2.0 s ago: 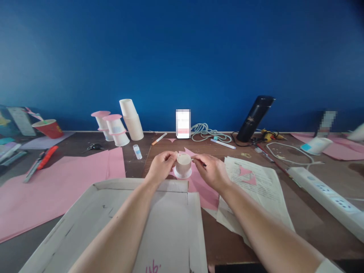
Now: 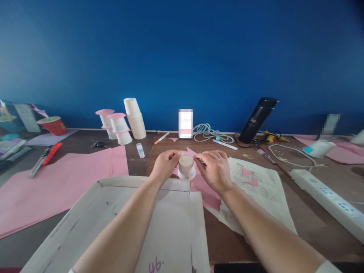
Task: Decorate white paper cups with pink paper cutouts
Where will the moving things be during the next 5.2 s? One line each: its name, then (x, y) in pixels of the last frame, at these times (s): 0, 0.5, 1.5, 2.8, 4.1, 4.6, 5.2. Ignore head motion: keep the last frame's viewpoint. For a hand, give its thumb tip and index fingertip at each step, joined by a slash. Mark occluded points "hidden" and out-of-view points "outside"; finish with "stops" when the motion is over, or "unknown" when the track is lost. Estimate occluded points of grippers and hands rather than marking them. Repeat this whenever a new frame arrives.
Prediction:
right hand: (197, 159)/(195, 159) (198, 159)/(197, 159) (199, 159)/(197, 155) (198, 166)/(203, 165) (200, 164)/(198, 162) (201, 162)/(193, 160) (198, 157)/(196, 162)

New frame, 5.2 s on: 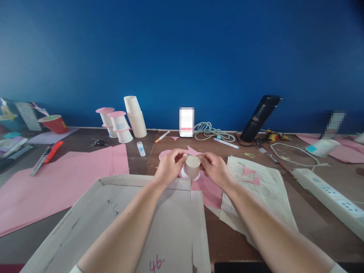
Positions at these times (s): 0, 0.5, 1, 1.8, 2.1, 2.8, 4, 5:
small piece of white tape: (187, 155) (187, 155) (186, 155) (186, 155) (185, 155) (178, 151) (182, 150) (192, 161)
left hand: (186, 157)/(188, 155) (186, 157)/(188, 155) (187, 157)/(189, 155) (185, 158)/(188, 156) (185, 157)/(188, 156) (180, 151)/(179, 150) (181, 148)/(186, 148) (191, 156)/(193, 165)
right hand: (199, 156)/(197, 161) (200, 156)/(197, 161) (200, 157)/(196, 161) (198, 172)/(192, 157) (192, 181)/(188, 161) (183, 174)/(192, 160) (205, 152)/(202, 143) (194, 161)/(188, 154)

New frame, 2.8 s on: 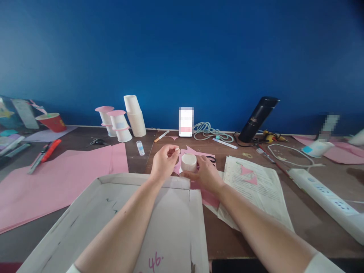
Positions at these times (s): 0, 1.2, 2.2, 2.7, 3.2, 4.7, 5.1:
small piece of white tape: (177, 150) (182, 150) (191, 160) (191, 160) (191, 159) stops
left hand: (180, 150)/(179, 149) (180, 147)/(185, 147) (191, 155)/(192, 164) (192, 156)/(191, 165) (191, 155)/(190, 163) (187, 155)/(184, 164) (186, 155)/(183, 164)
right hand: (183, 173)/(191, 160) (204, 151)/(201, 143) (194, 160)/(188, 153) (193, 160)/(187, 154) (190, 159)/(188, 159) (197, 161)/(199, 165) (199, 162)/(199, 166)

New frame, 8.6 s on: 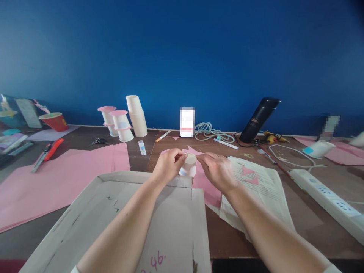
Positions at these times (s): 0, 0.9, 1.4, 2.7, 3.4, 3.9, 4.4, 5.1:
small piece of white tape: (189, 156) (190, 156) (190, 157) (189, 155) (189, 156) (188, 151) (194, 158) (196, 161)
left hand: (186, 155)/(186, 159) (186, 156)/(186, 159) (187, 156)/(187, 159) (186, 156)/(187, 159) (186, 155)/(187, 159) (186, 147)/(189, 152) (193, 155)/(197, 155) (196, 159)/(197, 159)
right hand: (202, 160)/(196, 158) (202, 157)/(203, 154) (204, 154)/(205, 155) (201, 157)/(197, 154) (203, 155)/(201, 155) (203, 154)/(199, 152) (196, 158)/(196, 158) (198, 160)/(199, 161)

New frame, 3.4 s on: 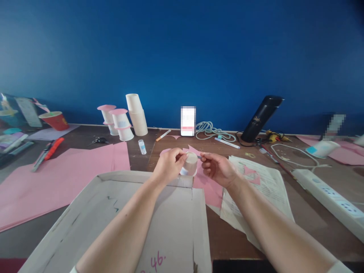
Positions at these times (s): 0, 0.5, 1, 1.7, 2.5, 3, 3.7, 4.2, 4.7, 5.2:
small piece of white tape: (190, 155) (189, 150) (194, 157) (196, 160) stops
left hand: (187, 155)/(187, 159) (186, 147)/(189, 151) (194, 154)/(198, 155) (197, 159)/(198, 159) (198, 160)/(200, 158) (197, 159)/(199, 158) (198, 160)/(197, 166) (193, 154)/(194, 166) (197, 159)/(195, 168) (197, 156)/(194, 168)
right hand: (204, 155)/(202, 154) (203, 154)/(199, 151) (197, 158)/(197, 158) (199, 160)/(200, 160) (198, 159)/(202, 162) (198, 160)/(200, 160) (195, 161)/(198, 163) (197, 161)/(197, 161) (195, 164)/(198, 163) (197, 161)/(200, 162)

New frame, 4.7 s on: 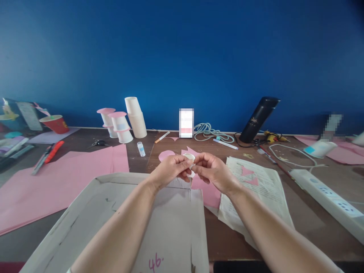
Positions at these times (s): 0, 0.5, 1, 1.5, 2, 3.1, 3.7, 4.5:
small piece of white tape: (192, 165) (192, 163) (183, 158) (184, 159) (184, 159) (183, 157) (175, 149) (160, 147)
left hand: (194, 161)/(192, 170) (193, 157)/(191, 169) (184, 155)/(182, 164) (186, 155)/(184, 165) (185, 155)/(184, 164) (184, 154)/(182, 162) (174, 145)/(177, 151) (160, 146)/(161, 144)
right hand: (192, 166)/(195, 164) (194, 162)/(197, 163) (198, 152)/(200, 156) (197, 155)/(197, 157) (198, 157)/(199, 161) (197, 155)/(191, 158) (202, 155)/(198, 156) (200, 159)/(197, 163)

